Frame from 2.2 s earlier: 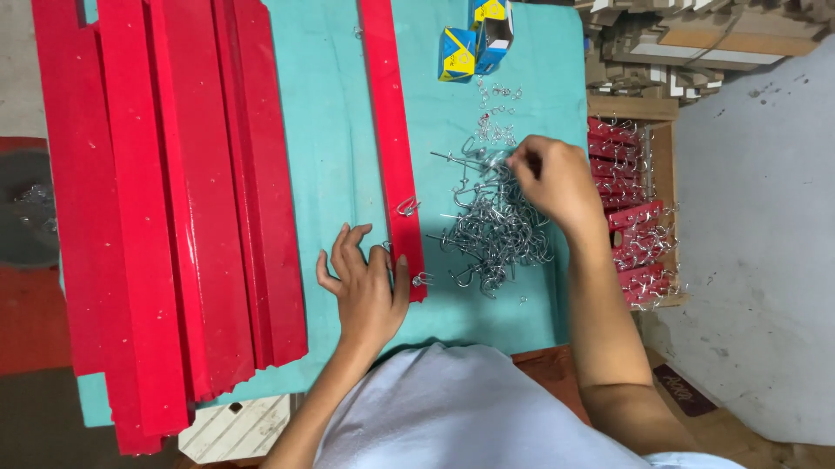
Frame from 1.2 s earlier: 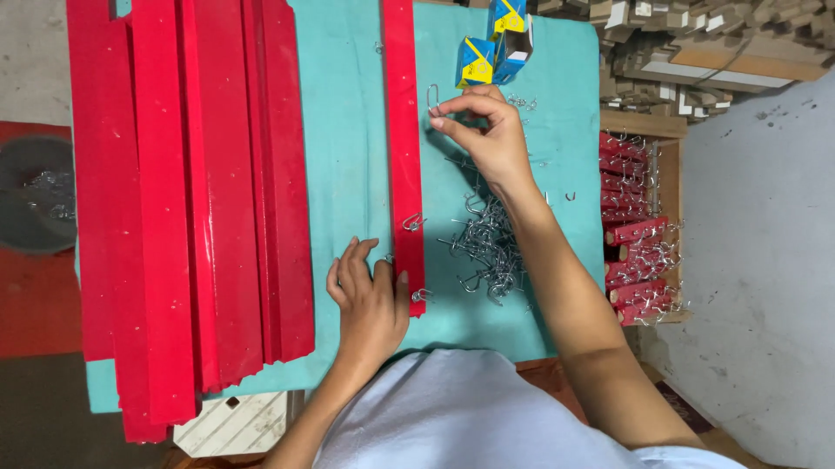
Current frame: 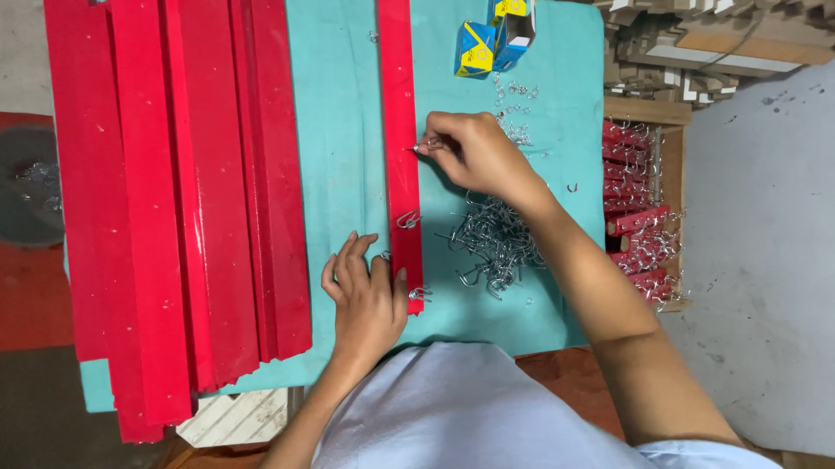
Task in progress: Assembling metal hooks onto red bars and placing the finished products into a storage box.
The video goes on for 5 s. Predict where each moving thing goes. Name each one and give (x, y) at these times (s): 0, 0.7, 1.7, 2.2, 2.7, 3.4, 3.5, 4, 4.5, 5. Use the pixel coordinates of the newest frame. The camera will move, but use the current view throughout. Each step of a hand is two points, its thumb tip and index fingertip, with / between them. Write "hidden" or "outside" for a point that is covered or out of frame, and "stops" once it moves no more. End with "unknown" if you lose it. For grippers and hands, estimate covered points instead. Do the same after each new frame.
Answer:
red bar: (401, 147) (393, 147) (394, 146) (411, 180) stops
metal hook: (425, 146) hidden hidden (429, 189) stops
metal hook: hidden hidden hidden hidden hidden hidden hidden (514, 151) (537, 129) (463, 96)
left hand: (402, 271)/(388, 280) (404, 273)/(389, 278) (404, 275)/(389, 285) (412, 301)/(395, 300) (418, 296)/(396, 300) stops
right hand: (429, 148)/(430, 147) (408, 143)/(399, 144) (405, 152)/(393, 151) (470, 161)/(464, 135) (471, 169)/(475, 155) (525, 134)/(515, 126) (513, 160)/(508, 138) (513, 161)/(521, 152) (533, 132)/(538, 127) (452, 104)/(458, 94)

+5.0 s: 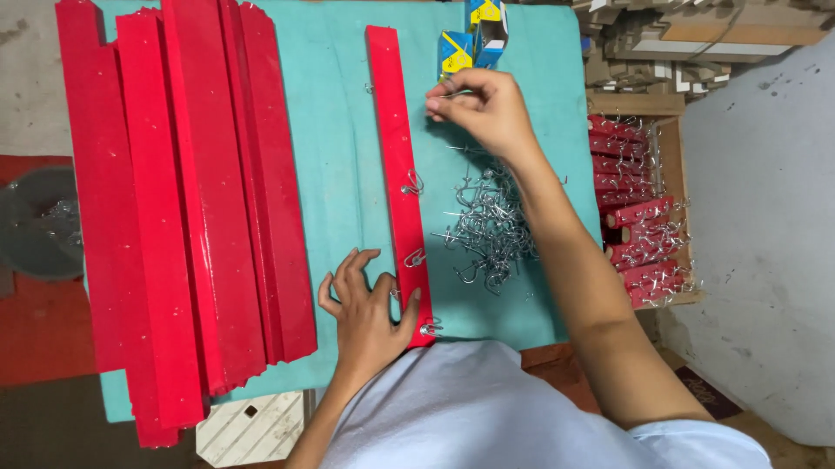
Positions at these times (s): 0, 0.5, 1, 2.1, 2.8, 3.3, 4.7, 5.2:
metal hook: (441, 99) (422, 100) (411, 104) (401, 118) stops
metal hook: hidden hidden hidden hidden (450, 128) (376, 49) (400, 16) (405, 21)
left hand: (413, 294)/(394, 301) (414, 294)/(393, 301) (413, 293)/(394, 299) (424, 299)/(393, 303) (426, 296)/(396, 304) (426, 295)/(394, 304) (382, 98)/(365, 62) (379, 107)/(367, 64)
right hand: (431, 107)/(436, 97) (415, 106)/(423, 104) (402, 110)/(412, 106) (419, 145)/(411, 91) (446, 130)/(450, 124) (384, 45)/(385, 46) (388, 32)/(385, 31) (392, 34)/(395, 35)

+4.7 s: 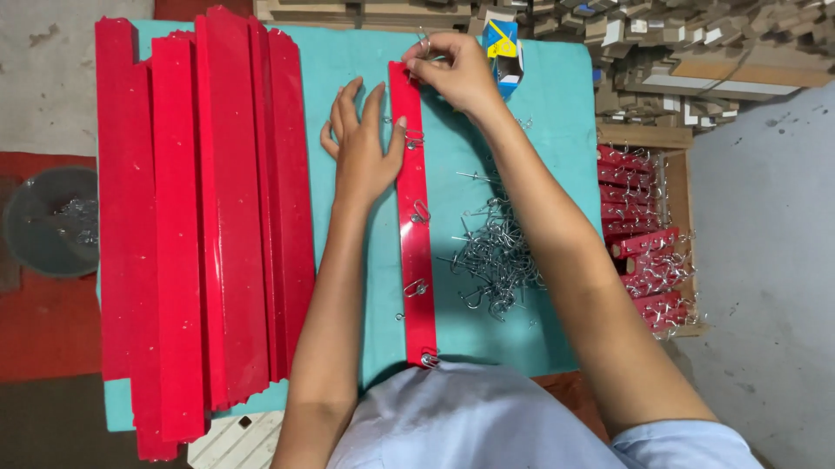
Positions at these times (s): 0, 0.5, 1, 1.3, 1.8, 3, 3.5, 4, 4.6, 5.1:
red bar: (414, 214) (411, 210) (410, 210) (409, 210) (411, 209) (425, 195) (727, 224) (717, 221) (660, 215) (668, 221)
metal hook: (420, 212) (420, 212) (420, 212) (420, 212) (420, 212) (426, 219) (739, 214) hidden hidden hidden
metal hook: (421, 47) (425, 51) (422, 54) (416, 55) (411, 65) (422, 39) hidden hidden hidden hidden
left hand: (400, 124)/(385, 89) (396, 132)/(387, 91) (396, 132)/(388, 92) (397, 132)/(389, 91) (394, 133)/(388, 92) (391, 119)/(389, 83) (562, 310)/(562, 299) (670, 224)/(651, 217) (615, 226)/(613, 208) (624, 215)/(620, 207)
right hand: (409, 61)/(406, 60) (412, 63)/(415, 63) (413, 66)/(415, 66) (406, 69)/(413, 65) (403, 80)/(412, 75) (413, 188)/(425, 158) (739, 183)/(740, 180) (703, 229)/(719, 223) (640, 231)/(638, 227) (634, 246)/(640, 239)

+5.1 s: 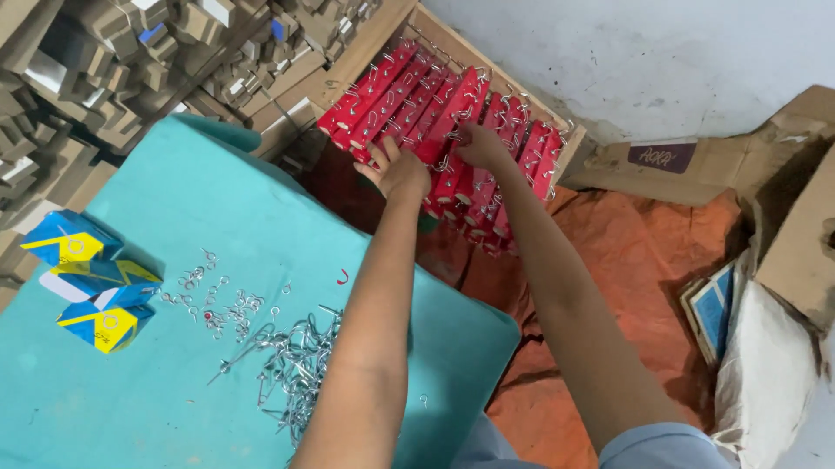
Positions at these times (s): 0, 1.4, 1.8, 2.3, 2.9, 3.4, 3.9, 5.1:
red bar: (449, 120) (430, 189) stops
small metal screw eye: hidden hidden hidden hidden hidden hidden (213, 288) outside
left hand: (408, 167)/(402, 154) outside outside outside outside outside outside outside
right hand: (457, 150)/(457, 135) outside outside outside outside outside (221, 288)/(209, 285) outside

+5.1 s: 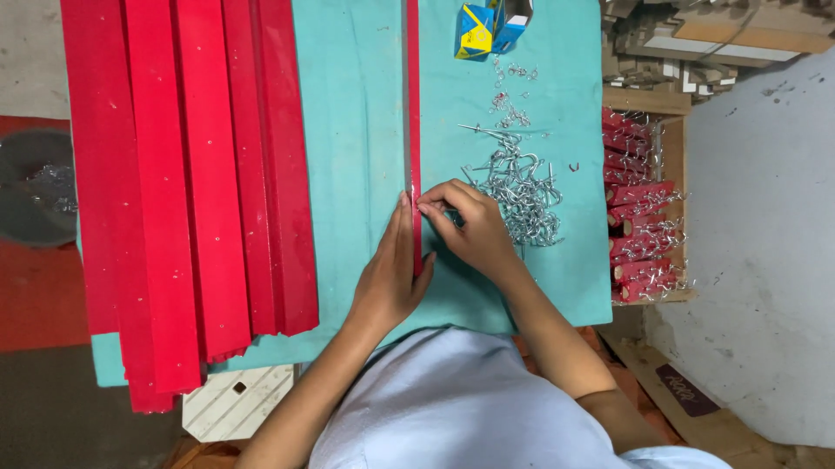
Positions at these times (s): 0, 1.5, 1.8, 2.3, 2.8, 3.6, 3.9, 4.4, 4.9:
left hand: (434, 254)/(408, 198) (418, 252)/(408, 206) (416, 256)/(408, 204) stops
right hand: (421, 206)/(420, 203) (405, 210)/(421, 215) (407, 206)/(422, 215) (417, 211)/(417, 211) (409, 211)/(426, 220) (406, 209)/(424, 214) (415, 227)/(414, 195) (407, 210)/(423, 212) (416, 213)/(412, 211)

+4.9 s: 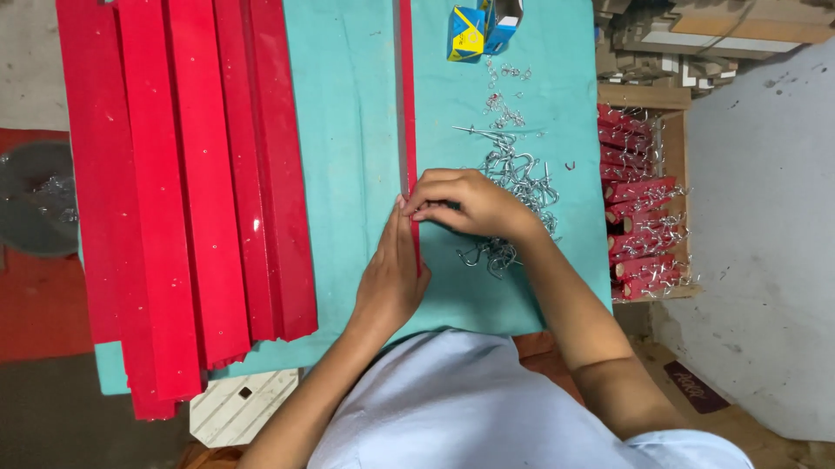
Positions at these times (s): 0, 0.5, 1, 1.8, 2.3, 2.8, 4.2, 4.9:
right hand: (410, 215)/(405, 213) (401, 205)/(413, 215) (410, 211)/(410, 210) (409, 209)/(425, 226) (415, 214)/(409, 213) (411, 205)/(420, 221) (404, 204)/(430, 204) (407, 212)/(431, 213)

